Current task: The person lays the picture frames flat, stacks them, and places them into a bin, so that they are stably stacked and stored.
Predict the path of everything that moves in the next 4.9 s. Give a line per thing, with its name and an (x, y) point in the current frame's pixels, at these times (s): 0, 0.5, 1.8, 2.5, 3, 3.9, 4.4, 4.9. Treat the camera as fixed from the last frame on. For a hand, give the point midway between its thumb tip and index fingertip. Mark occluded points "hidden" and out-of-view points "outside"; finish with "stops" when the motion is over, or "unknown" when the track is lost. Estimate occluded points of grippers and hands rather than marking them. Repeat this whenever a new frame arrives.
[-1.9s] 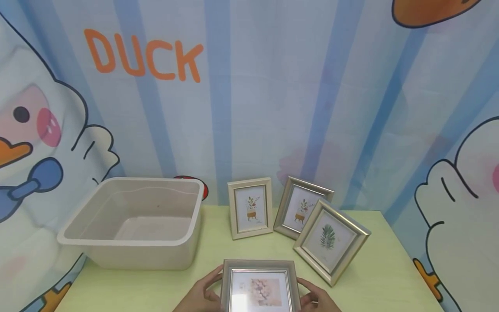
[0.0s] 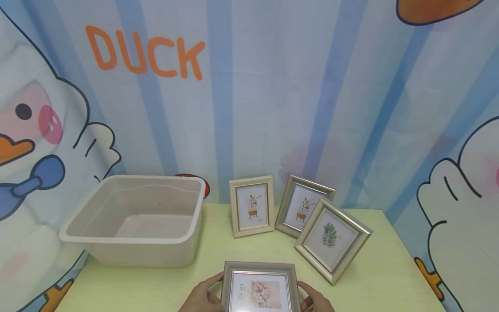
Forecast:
left hand: (224, 281) (224, 280) (232, 214) (236, 215) (234, 216) (235, 213) (234, 218) (229, 218)

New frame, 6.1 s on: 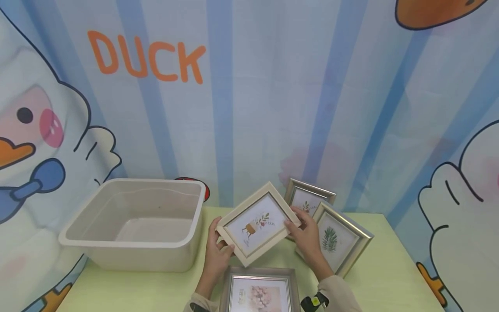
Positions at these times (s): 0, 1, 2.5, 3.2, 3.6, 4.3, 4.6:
cream picture frame with deer print: (258, 224) (260, 231) (261, 237) (264, 240) (268, 248) (269, 256) (270, 256)
left hand: (228, 225) (229, 226) (231, 229) (233, 230) (241, 234) (238, 236) (240, 239)
right hand: (284, 209) (284, 218) (282, 219) (286, 231) (288, 239) (289, 244) (291, 245)

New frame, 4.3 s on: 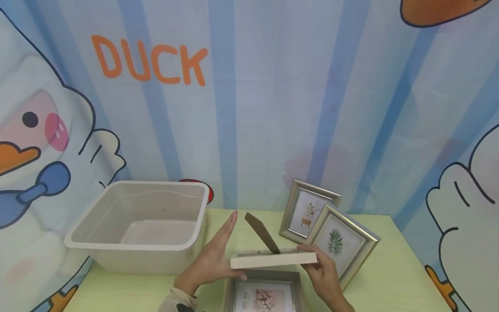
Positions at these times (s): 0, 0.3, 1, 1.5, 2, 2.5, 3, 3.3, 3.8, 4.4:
cream picture frame with deer print: (274, 258) (275, 259) (274, 257) (273, 250) (273, 246) (271, 243) (267, 246) (266, 248) (262, 251) (264, 253)
left hand: (242, 238) (244, 242) (244, 243) (239, 236) (237, 238) (238, 231) (234, 227) stops
right hand: (294, 247) (295, 247) (297, 248) (299, 246) (297, 242) (294, 237) (298, 230) (298, 230) (295, 234) (297, 239)

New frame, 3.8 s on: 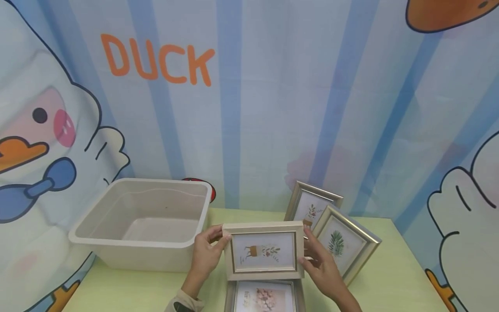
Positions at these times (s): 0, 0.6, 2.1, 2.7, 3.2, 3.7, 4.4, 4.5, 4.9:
cream picture frame with deer print: (264, 250) (266, 253) (271, 259) (270, 265) (268, 281) (266, 293) stops
left hand: (231, 225) (234, 226) (234, 239) (234, 251) (233, 264) (233, 275) (233, 280) stops
right hand: (297, 234) (298, 240) (304, 248) (302, 255) (301, 269) (297, 277) (296, 282) stops

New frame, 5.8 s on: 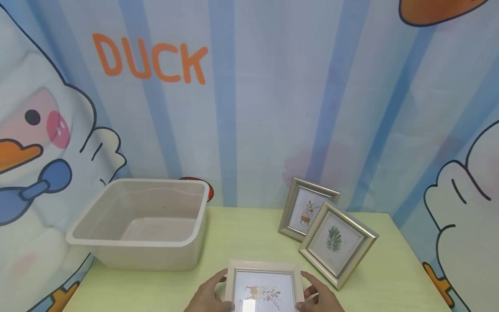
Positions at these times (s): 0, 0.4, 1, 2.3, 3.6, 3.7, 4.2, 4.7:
silver picture frame with green leaf print: (337, 243) (337, 243) (337, 243) (336, 244) (347, 254) (344, 253) (326, 245) (307, 246)
left hand: (232, 277) (242, 252) (280, 232) (307, 234) (309, 242) (304, 243) (282, 241) (263, 246)
right hand: (296, 277) (328, 247) (362, 225) (355, 225) (379, 234) (377, 233) (363, 230) (345, 234)

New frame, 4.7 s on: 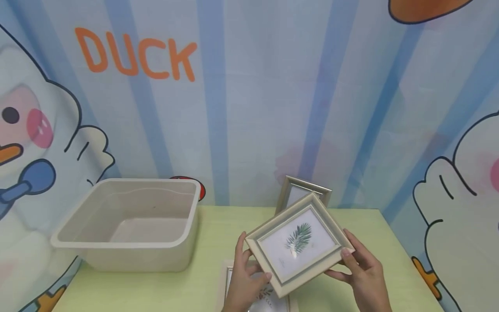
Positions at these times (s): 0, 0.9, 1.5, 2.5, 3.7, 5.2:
silver picture frame with green leaf print: (299, 244) (273, 253) (271, 262) (272, 268) (271, 268) (273, 256)
left hand: (254, 244) (234, 244) (232, 250) (234, 259) (235, 243) (229, 250)
right hand: (335, 231) (306, 244) (299, 243) (297, 251) (294, 254) (300, 254)

